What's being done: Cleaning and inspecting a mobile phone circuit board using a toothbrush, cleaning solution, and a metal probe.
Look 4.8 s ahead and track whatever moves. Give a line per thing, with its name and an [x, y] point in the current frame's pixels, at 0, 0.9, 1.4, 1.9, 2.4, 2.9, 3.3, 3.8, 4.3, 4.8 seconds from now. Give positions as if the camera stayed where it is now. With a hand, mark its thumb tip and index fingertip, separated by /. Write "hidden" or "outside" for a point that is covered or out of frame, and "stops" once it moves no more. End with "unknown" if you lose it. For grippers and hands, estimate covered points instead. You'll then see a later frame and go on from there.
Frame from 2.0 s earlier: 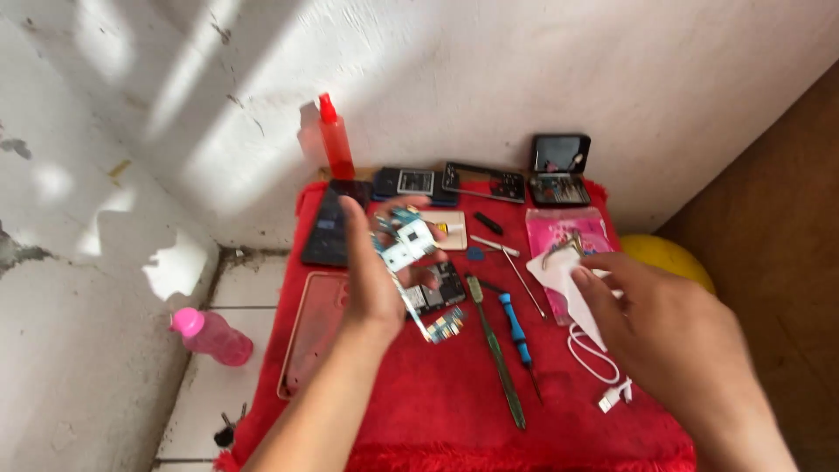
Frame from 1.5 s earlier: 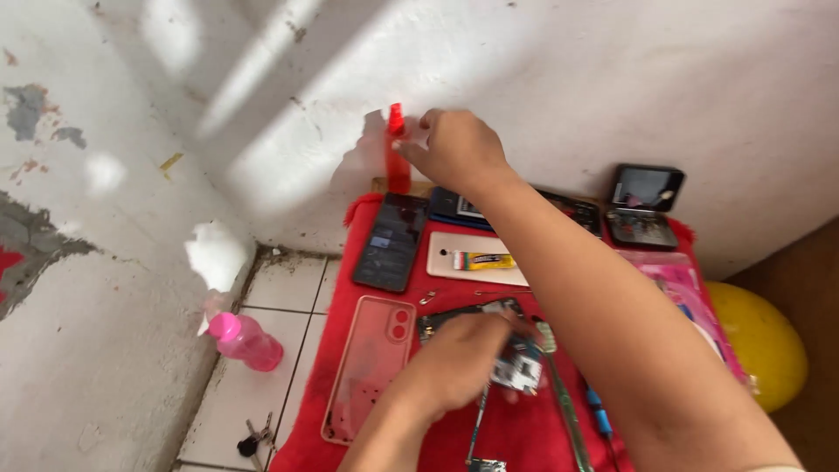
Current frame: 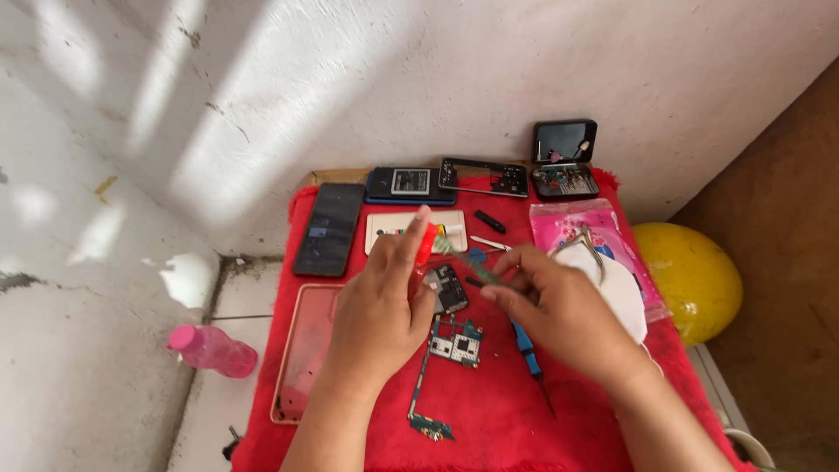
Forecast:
blue phone circuit board: [446, 354] [446, 354] [446, 354] [446, 354] [446, 354] [452, 355] [455, 333] [461, 301] [450, 265] [440, 267]
red spray bottle: [425, 249] hidden hidden [327, 141] [337, 139] stops
green toothbrush: [488, 277] [491, 288] [493, 283] [494, 265] [475, 297] [459, 307] [506, 297] [553, 287] [533, 262] [504, 268]
left hand: [425, 283]/[421, 210] [433, 296]/[454, 241] [433, 290]/[446, 234] [343, 140]/[292, 91] [356, 139]/[310, 113] [341, 135]/[284, 113] [415, 215]/[442, 230] [455, 256]/[477, 258] [410, 229]/[458, 207] [408, 230]/[456, 213]
right hand: [488, 294]/[496, 284] [493, 299]/[497, 288] [495, 297]/[503, 285] [506, 284]/[508, 268] [470, 320]/[504, 321] [467, 366]/[475, 319] [475, 356]/[481, 287] [483, 329]/[506, 271] [547, 266]/[533, 259] [515, 284]/[488, 248]

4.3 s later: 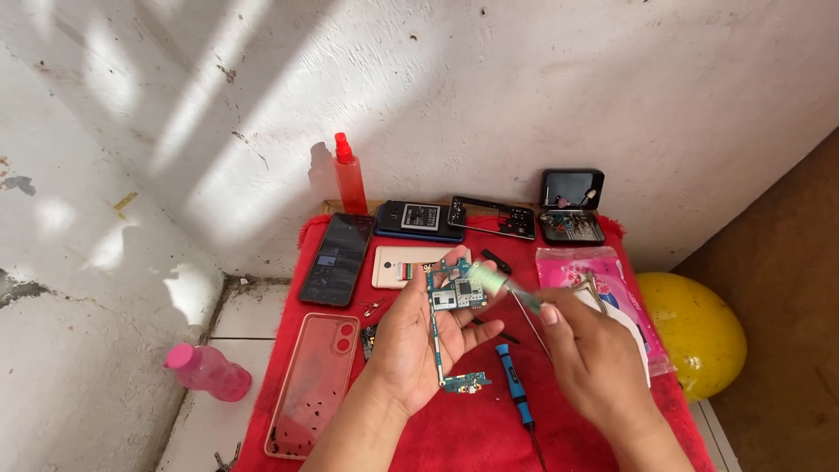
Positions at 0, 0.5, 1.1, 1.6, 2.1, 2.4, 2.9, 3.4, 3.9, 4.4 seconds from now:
blue phone circuit board: [454, 302] [443, 303] [462, 308] [461, 311] [459, 308] [459, 305] [447, 304] [444, 301] [431, 292] [435, 291]
green toothbrush: [535, 303] [504, 306] [526, 299] [515, 313] [499, 322] [513, 304] [513, 305] [508, 322] [508, 307] [508, 318]
left hand: [418, 264]/[465, 246] [416, 266]/[463, 252] [430, 274]/[478, 268] [432, 273]/[479, 266] [428, 274]/[476, 264] [422, 272]/[472, 260] [421, 270]/[468, 257] [414, 271]/[453, 254] [398, 268]/[432, 245] [405, 266]/[440, 246]
right hand: [549, 310]/[536, 301] [517, 325]/[493, 289] [536, 316]/[521, 278] [520, 329]/[503, 293] [509, 335]/[489, 308] [519, 323]/[503, 280] [513, 321]/[502, 287] [510, 335]/[493, 307] [510, 322]/[495, 289] [505, 333]/[493, 299]

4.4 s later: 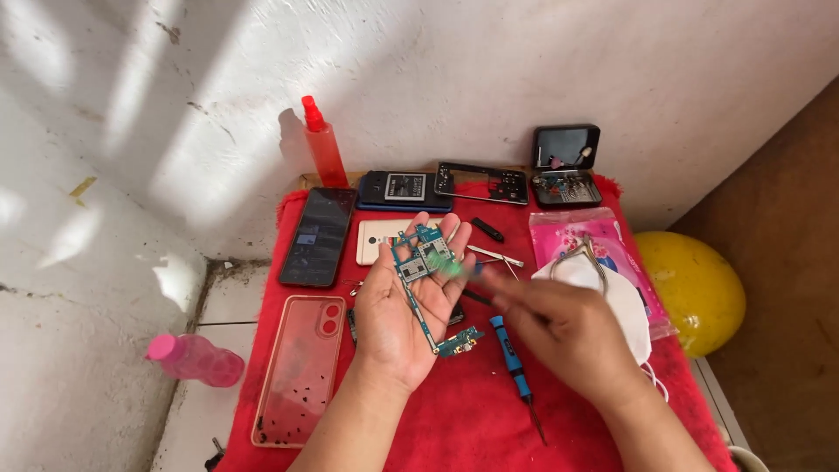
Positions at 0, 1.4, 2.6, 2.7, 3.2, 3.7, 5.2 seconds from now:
blue phone circuit board: [421, 266] [453, 280] [367, 251] [359, 249] [405, 265] [429, 245] [351, 227]
green toothbrush: [501, 291] [504, 267] [455, 336] [474, 326] [461, 331] [444, 309] [444, 313]
left hand: [386, 242]/[425, 217] [376, 247]/[460, 225] [322, 225]/[368, 197] [310, 224]/[353, 193] [355, 231]/[396, 203] [326, 264]/[404, 204] [312, 229]/[332, 210]
right hand: [498, 307]/[484, 272] [504, 283]/[489, 247] [459, 349]/[433, 322] [469, 344]/[458, 313] [442, 351]/[442, 339] [449, 330]/[442, 296] [455, 330]/[438, 303]

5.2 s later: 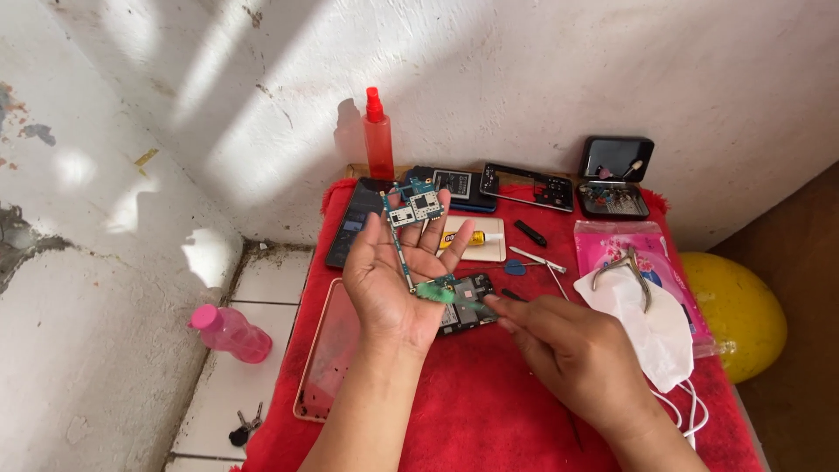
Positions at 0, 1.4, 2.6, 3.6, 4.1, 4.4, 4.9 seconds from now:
blue phone circuit board: [412, 218] [406, 214] [499, 256] [458, 231] [445, 230] [453, 238] [510, 320]
green toothbrush: [496, 309] [505, 303] [556, 252] [627, 243] [592, 294] stops
left hand: [376, 216]/[394, 199] [377, 213]/[388, 184] [486, 247]/[494, 211] [439, 232]/[440, 196] [433, 237]/[425, 203] [430, 220]/[468, 218] [549, 352]/[520, 276]
right hand: [506, 327]/[491, 299] [518, 316]/[503, 286] [574, 270]/[563, 241] [635, 262]/[636, 242] [594, 309]/[593, 299] [579, 301]/[589, 282] [566, 292]/[578, 294]

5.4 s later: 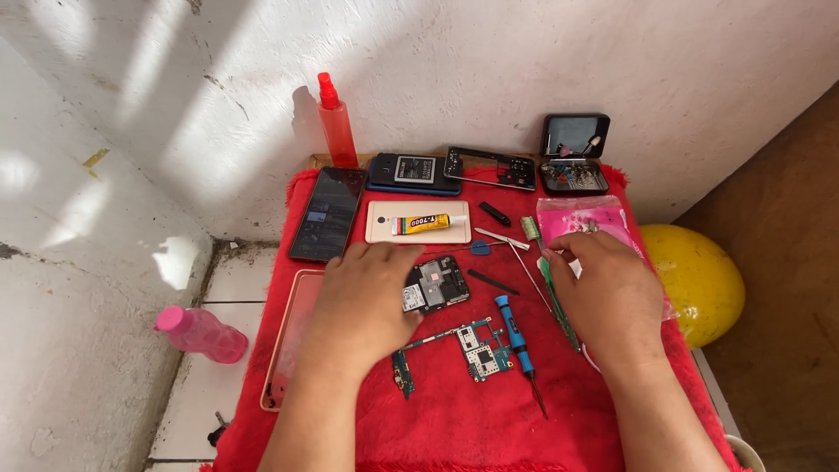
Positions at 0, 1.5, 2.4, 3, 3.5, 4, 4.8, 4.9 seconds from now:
thin metal probe: [532, 278] [532, 278] [532, 278] [527, 268] [523, 258] [517, 240] [445, 224] [449, 228]
left hand: [420, 319]/[419, 246] [454, 249]/[439, 251] [401, 228]/[399, 216] [394, 228]/[393, 221] [437, 224]/[446, 225] [505, 254]/[508, 242] [440, 228]/[450, 212] [450, 235]/[459, 218]
right hand: [551, 252]/[557, 245] [546, 270]/[536, 255] [567, 253]/[565, 241] [498, 248]/[491, 242] [515, 224]/[523, 222] [531, 249]/[539, 250] [545, 266]/[553, 268] [543, 264]/[554, 271]

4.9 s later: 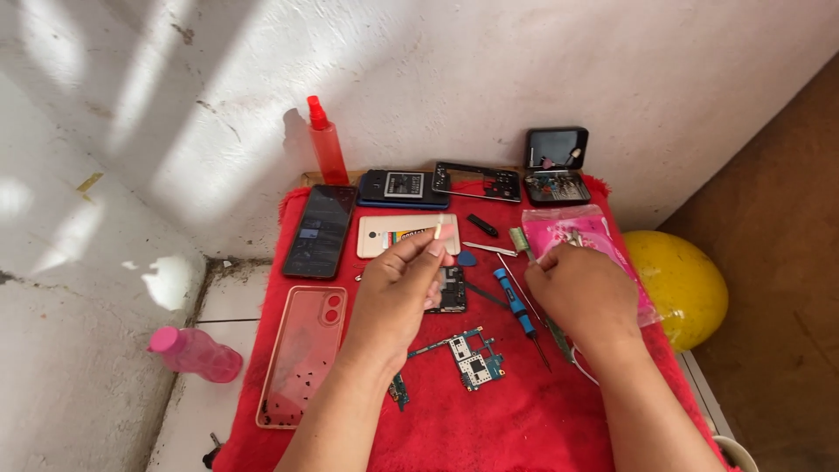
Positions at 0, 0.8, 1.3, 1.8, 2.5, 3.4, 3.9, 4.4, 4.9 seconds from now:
green toothbrush: [541, 288] [548, 253] [537, 248] [540, 238] [534, 241] [523, 256] [536, 263] [528, 273] [528, 273]
thin metal probe: [437, 239] [454, 236] [463, 245] [464, 240] [463, 239] [453, 243] [465, 274] [533, 274] [577, 260]
left hand: [437, 245]/[447, 228] [455, 245]/[459, 216] [465, 255]/[474, 236] [461, 256]/[473, 233] [460, 257]/[470, 230] [451, 254]/[458, 237] [433, 235]/[435, 234] [484, 260]/[480, 262] [469, 316]/[459, 317]
right hand: [530, 270]/[542, 276] [528, 253]/[544, 248] [527, 251]/[525, 242] [533, 244]/[537, 234] [518, 242]/[526, 241] [505, 257]/[512, 244] [508, 251]/[505, 233] [493, 276]/[496, 256] [531, 245]/[551, 246]

